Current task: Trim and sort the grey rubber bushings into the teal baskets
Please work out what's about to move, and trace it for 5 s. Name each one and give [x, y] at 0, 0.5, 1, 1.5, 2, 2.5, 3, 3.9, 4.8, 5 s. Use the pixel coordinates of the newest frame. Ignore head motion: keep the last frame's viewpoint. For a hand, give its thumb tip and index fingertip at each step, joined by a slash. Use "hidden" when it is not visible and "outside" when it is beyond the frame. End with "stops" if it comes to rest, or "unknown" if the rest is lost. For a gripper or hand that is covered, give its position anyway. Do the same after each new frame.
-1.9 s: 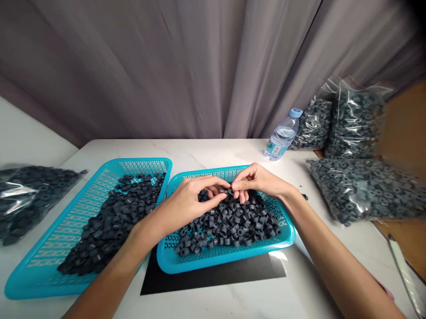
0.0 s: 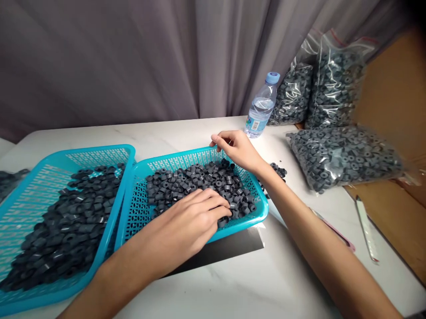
teal plastic basket: [192, 192] [193, 190] [192, 189] [192, 191] [191, 191] [193, 194] [193, 199] [186, 187] [187, 165] [187, 165]
pink-handled thread snips: [336, 232] [336, 232] [336, 232] [336, 232] [336, 232] [336, 232] [336, 232] hidden [327, 232] [311, 227]
grey rubber bushing: hidden hidden hidden hidden [226, 208] [221, 207] [220, 205] [235, 239] [247, 218] [245, 214]
left hand: [218, 219]/[234, 221] [214, 219]/[233, 220] [225, 218]/[232, 209] [219, 207]/[223, 200] [224, 212]/[230, 204] [223, 213]/[232, 207] [221, 210]/[229, 206] [236, 243]/[246, 242] [252, 224]/[252, 218] [251, 221]/[250, 213]
right hand: [209, 135]/[211, 148] [209, 135]/[211, 149] [209, 135]/[211, 149] [209, 136]/[210, 149] [210, 136]/[210, 148] [209, 137]/[211, 149] [211, 138]/[212, 151] [226, 132]/[233, 133] [317, 223]/[328, 228] [307, 216]/[308, 220]

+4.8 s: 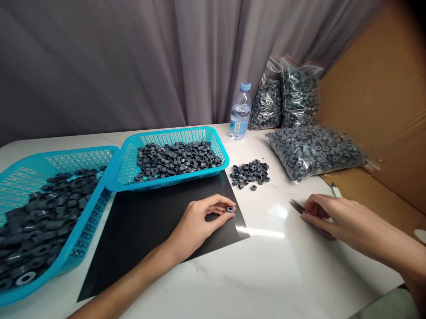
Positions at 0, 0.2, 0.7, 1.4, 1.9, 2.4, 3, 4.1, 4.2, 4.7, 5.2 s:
pink-handled thread snips: [308, 215] [286, 206] [237, 190] [232, 190] [233, 193] [235, 194] [235, 195] [235, 195] [235, 195] [236, 196] [238, 193]
grey rubber bushing: [230, 209] [229, 205] [222, 196] stops
left hand: [235, 214]/[236, 209] [233, 211]/[234, 205] [226, 202]/[227, 193] [225, 203]/[226, 192] [226, 202]/[227, 191] [227, 203]/[229, 193] stops
right hand: [303, 214]/[313, 218] [289, 204]/[291, 209] [242, 196]/[229, 191] [243, 199]/[228, 187] [243, 202]/[229, 188] [243, 201]/[232, 190] [243, 202]/[232, 191] [244, 202]/[232, 189] [243, 202]/[231, 189] [243, 201]/[231, 190] [246, 198]/[231, 188]

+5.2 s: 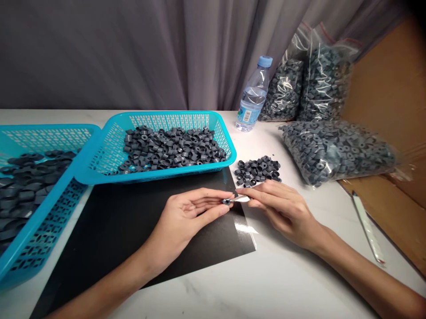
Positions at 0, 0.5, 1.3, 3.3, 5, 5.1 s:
teal plastic basket: [160, 147] [160, 147] [160, 147] [160, 147] [163, 194] [169, 192]
pink-handled thread snips: [246, 199] [249, 198] [228, 224] [250, 226] stops
grey rubber bushing: hidden hidden hidden [200, 184] outside outside
left hand: [232, 209]/[233, 197] [230, 209]/[231, 198] outside [148, 279]/[155, 270] outside outside
right hand: [254, 205]/[237, 190] [256, 203]/[241, 186] [232, 231]/[224, 222] [197, 187]/[202, 197] [212, 153]/[203, 157] [205, 151]/[199, 154]

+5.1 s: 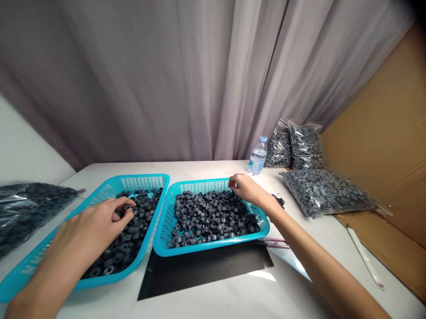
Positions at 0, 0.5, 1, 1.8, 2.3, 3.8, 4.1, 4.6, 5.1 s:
teal plastic basket: [211, 216] [212, 213] [223, 224] stops
left hand: [129, 208]/[129, 206] [130, 201]/[126, 194] [219, 239]/[222, 225] [219, 241]/[219, 234] [206, 229]/[207, 222] [220, 231]/[222, 225] stops
right hand: [235, 187]/[230, 189] [230, 184]/[231, 185] [226, 238]/[223, 236] [230, 245]/[228, 212] [244, 206]/[238, 206] [226, 223]/[225, 227] [227, 232]/[228, 230] [227, 229]/[228, 232] [229, 228]/[231, 228]

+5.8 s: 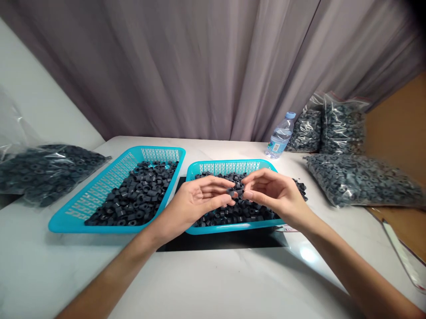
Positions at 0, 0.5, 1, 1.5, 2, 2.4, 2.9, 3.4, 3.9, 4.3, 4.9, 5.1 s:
pink-handled thread snips: [286, 229] [286, 229] [286, 229] [286, 229] [286, 229] [286, 229] [286, 229] [286, 229] [295, 223] [289, 224] [289, 224] [287, 221]
grey rubber bushing: [231, 193] [230, 189] [230, 189] [230, 193] [228, 193] [228, 195] [236, 200] [246, 207] [258, 215] [263, 222] stops
left hand: [233, 198]/[234, 188] [231, 193]/[235, 184] [233, 196]/[235, 184] [232, 199]/[232, 192] [227, 198]/[232, 193] [227, 198]/[231, 196] [227, 207]/[229, 205] [231, 205]/[234, 203] [258, 213]/[266, 211] [269, 224]/[268, 221] [268, 226]/[262, 222] [266, 224]/[259, 218]
right hand: [248, 195]/[245, 184] [248, 190]/[240, 185] [248, 191]/[240, 181] [247, 192]/[239, 182] [246, 195]/[239, 183] [249, 190]/[242, 182] [144, 165]/[140, 162] [247, 165]/[245, 168] [278, 218]/[280, 223] [288, 226]/[289, 225] [291, 221]/[289, 228] [289, 221]/[291, 237]

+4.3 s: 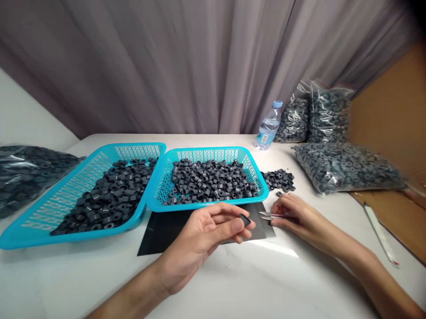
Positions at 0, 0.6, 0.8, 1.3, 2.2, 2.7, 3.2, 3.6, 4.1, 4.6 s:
pink-handled thread snips: [277, 217] [276, 218] [273, 215] [266, 223] [265, 225] [266, 225] stops
grey rubber bushing: [244, 220] [246, 220] [245, 217] [247, 217] [250, 222] stops
left hand: [250, 222]/[251, 218] [251, 223]/[246, 219] [250, 220]/[244, 215] [253, 222]/[245, 214] [257, 227]/[251, 218] stops
right hand: [275, 219]/[277, 218] [276, 215]/[275, 222] [274, 216]/[276, 231] [270, 230]/[258, 227] [272, 232]/[259, 224] stops

